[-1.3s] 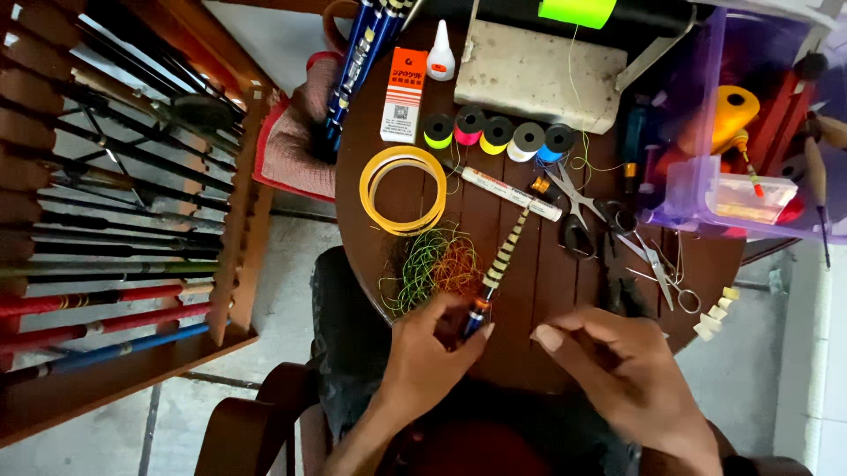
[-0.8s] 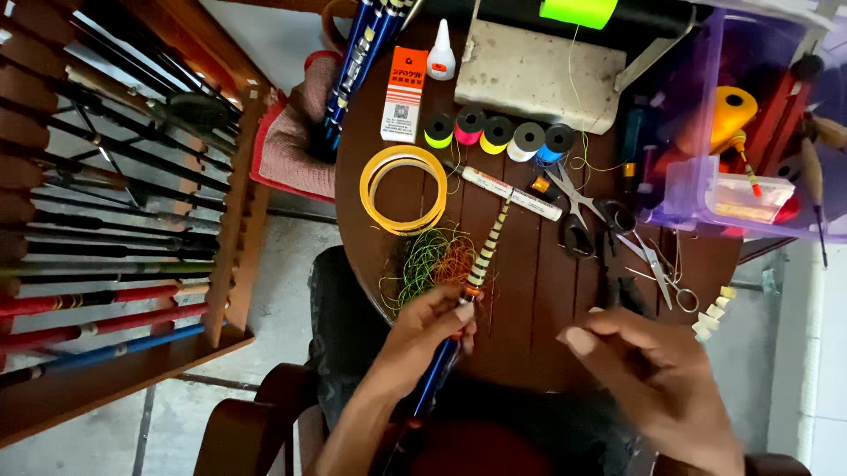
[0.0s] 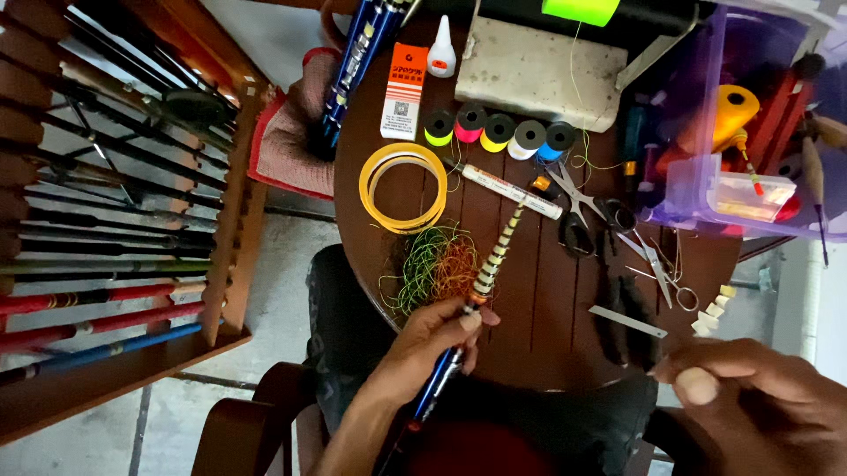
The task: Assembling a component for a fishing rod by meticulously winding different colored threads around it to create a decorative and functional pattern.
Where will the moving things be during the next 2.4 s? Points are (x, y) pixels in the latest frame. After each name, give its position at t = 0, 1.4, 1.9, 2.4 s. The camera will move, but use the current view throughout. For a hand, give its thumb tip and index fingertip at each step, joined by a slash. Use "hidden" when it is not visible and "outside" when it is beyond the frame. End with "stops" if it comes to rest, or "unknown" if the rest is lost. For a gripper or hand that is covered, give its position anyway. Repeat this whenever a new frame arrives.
blue telescopic fishing rod with banded tip: (468, 315) (464, 310) (461, 309) (452, 299)
left hand: (482, 321)/(491, 324) (490, 315)/(478, 304) (482, 316)/(475, 310) (467, 301)/(472, 298)

